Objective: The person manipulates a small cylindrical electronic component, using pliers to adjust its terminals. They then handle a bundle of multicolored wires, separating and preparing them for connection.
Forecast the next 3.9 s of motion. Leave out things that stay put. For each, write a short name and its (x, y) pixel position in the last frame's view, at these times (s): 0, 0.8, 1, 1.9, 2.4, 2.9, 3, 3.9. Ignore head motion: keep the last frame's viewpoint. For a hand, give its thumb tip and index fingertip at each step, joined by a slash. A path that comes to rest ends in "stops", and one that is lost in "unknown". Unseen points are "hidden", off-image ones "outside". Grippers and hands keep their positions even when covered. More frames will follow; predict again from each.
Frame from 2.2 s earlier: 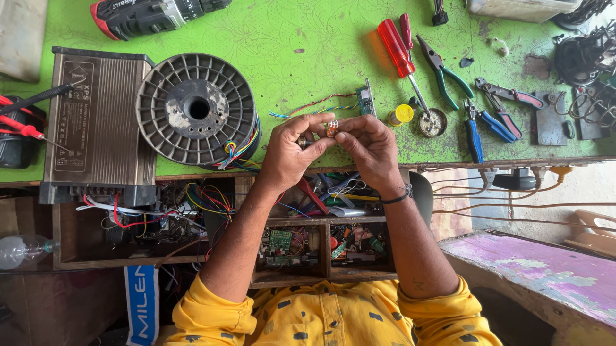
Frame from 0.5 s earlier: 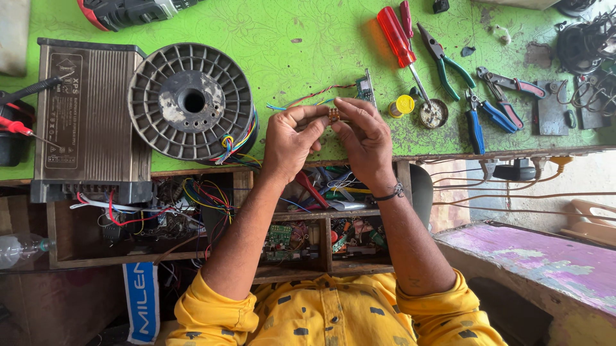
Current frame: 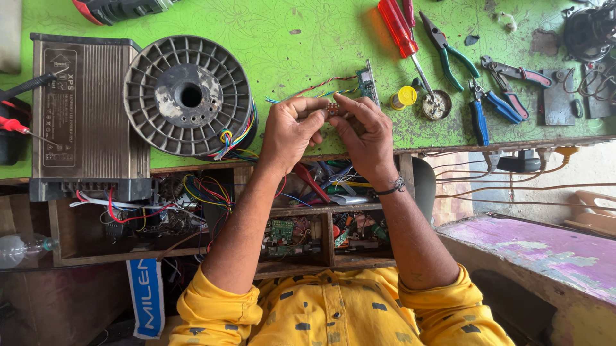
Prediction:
right hand: (332, 120)/(335, 96) (331, 125)/(334, 104) (333, 122)/(337, 100) (332, 125)/(336, 104) (333, 124)/(336, 100) (341, 119)/(340, 109) (341, 120)/(339, 110) (338, 119)/(335, 113)

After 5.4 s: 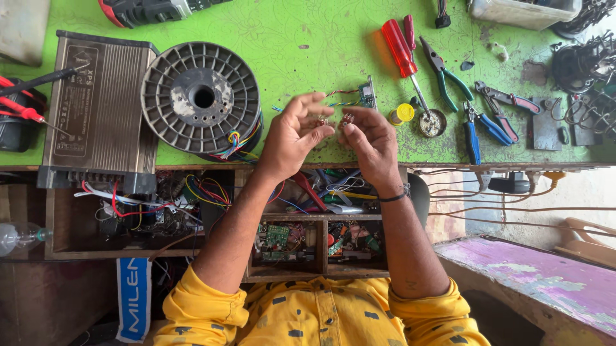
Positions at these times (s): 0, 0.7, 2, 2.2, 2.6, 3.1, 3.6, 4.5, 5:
small round potentiometer: (346, 120) (335, 125) (335, 130) (335, 130) (335, 131) (334, 131) (335, 130) (334, 122) (405, 197)
small round potentiometer: (321, 121) (319, 122) (320, 128) (321, 129) (321, 129) (322, 129) (324, 129) (327, 122) (398, 202)
left hand: (326, 130)/(323, 104) (326, 134)/(322, 115) (332, 142)/(323, 120) (332, 142)/(323, 120) (332, 142)/(324, 121) (332, 142)/(325, 120) (335, 143)/(329, 123) (332, 133)/(340, 108) (323, 123)/(326, 107)
right hand: (345, 129)/(345, 115) (340, 134)/(340, 115) (338, 135)/(335, 126) (338, 135)/(335, 126) (338, 135)/(334, 126) (335, 138)/(331, 123) (337, 139)/(332, 123) (339, 137)/(337, 123) (415, 204)/(409, 201)

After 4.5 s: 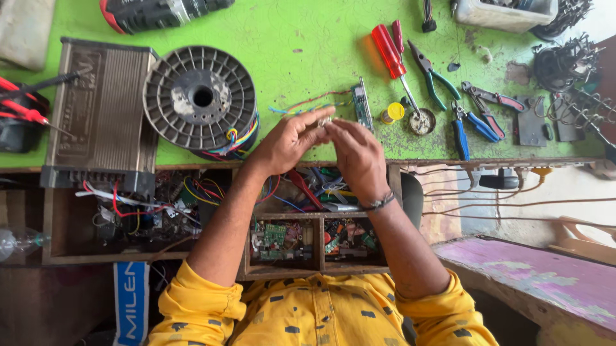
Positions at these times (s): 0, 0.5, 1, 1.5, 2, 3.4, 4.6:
small round potentiometer: (328, 121) (399, 192) hidden hidden hidden hidden (334, 218)
small round potentiometer: (321, 122) (391, 198) hidden hidden hidden hidden hidden
left hand: (326, 132)/(333, 108) (317, 122)/(320, 108) (322, 127)/(322, 112) (322, 209)/(323, 199) (244, 200)/(206, 177) (273, 216)/(277, 209) (328, 227)/(332, 211)
right hand: (333, 136)/(330, 122) (408, 199)/(402, 197) (385, 211)/(385, 205) (370, 190)/(373, 177) (350, 126)/(360, 108) (366, 246)/(366, 241) (345, 222)/(342, 218)

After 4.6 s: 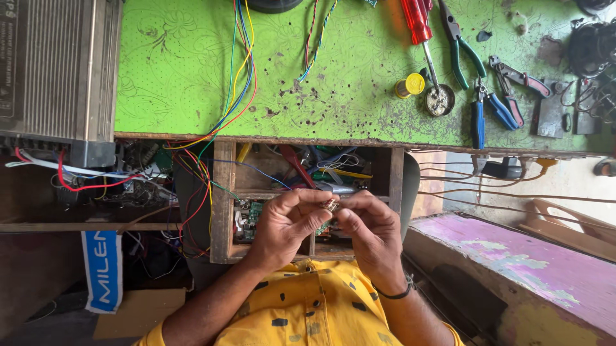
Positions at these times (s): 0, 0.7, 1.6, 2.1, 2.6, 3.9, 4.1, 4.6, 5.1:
small round potentiometer: (331, 206) (351, 85) (350, 88) (350, 92) stops
left hand: (324, 216)/(328, 197) (349, 93)/(359, 74) (346, 92)/(361, 75) (343, 94)/(362, 77) (342, 96)/(361, 83) (347, 98)/(360, 82) (347, 98)/(359, 82) (347, 99)/(358, 83) (347, 98)/(354, 82)
right hand: (343, 212)/(339, 206) (361, 91)/(361, 88) (360, 92)/(358, 90) (360, 91)/(360, 92) (361, 92)/(366, 95) (363, 92)/(357, 91) stops

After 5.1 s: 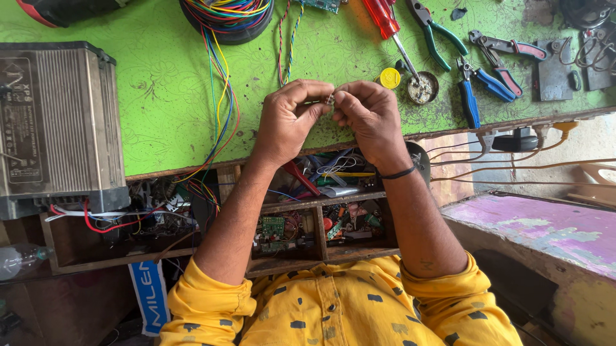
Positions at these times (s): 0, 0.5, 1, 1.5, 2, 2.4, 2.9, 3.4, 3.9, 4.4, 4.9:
left hand: (326, 105)/(330, 89) (324, 101)/(326, 85) (324, 98)/(326, 93) (326, 101)/(326, 97) (321, 101)/(325, 99) stops
right hand: (339, 96)/(335, 94) (330, 103)/(336, 85) (330, 104)/(338, 90) (329, 107)/(338, 94) stops

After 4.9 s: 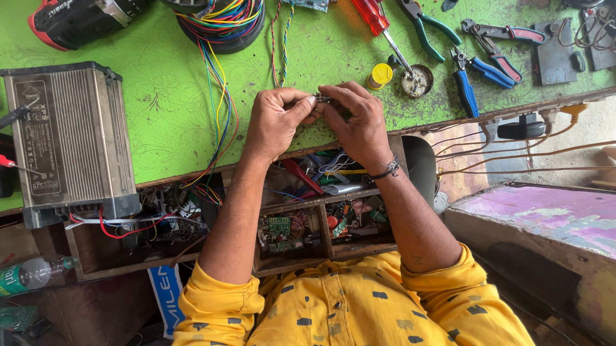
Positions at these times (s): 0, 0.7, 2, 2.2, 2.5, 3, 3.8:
small round potentiometer: (322, 99) (321, 99) (319, 98) (302, 78) stops
bundle of loose multicolored wires: (222, 135) (222, 135) (222, 135) (222, 135) (222, 135) (265, 191) (303, 141)
left hand: (313, 98)/(319, 102) (314, 97)/(317, 106) (318, 100)/(317, 100) (293, 164)/(279, 143) (199, 209)/(170, 199) (227, 273)/(245, 239) (204, 167)/(184, 142)
right hand: (322, 108)/(322, 90) (324, 108)/(321, 89) (324, 105)/(321, 86) (322, 105)/(321, 77) (256, 194)/(253, 179) (267, 159)/(261, 179) (436, 146)/(415, 129)

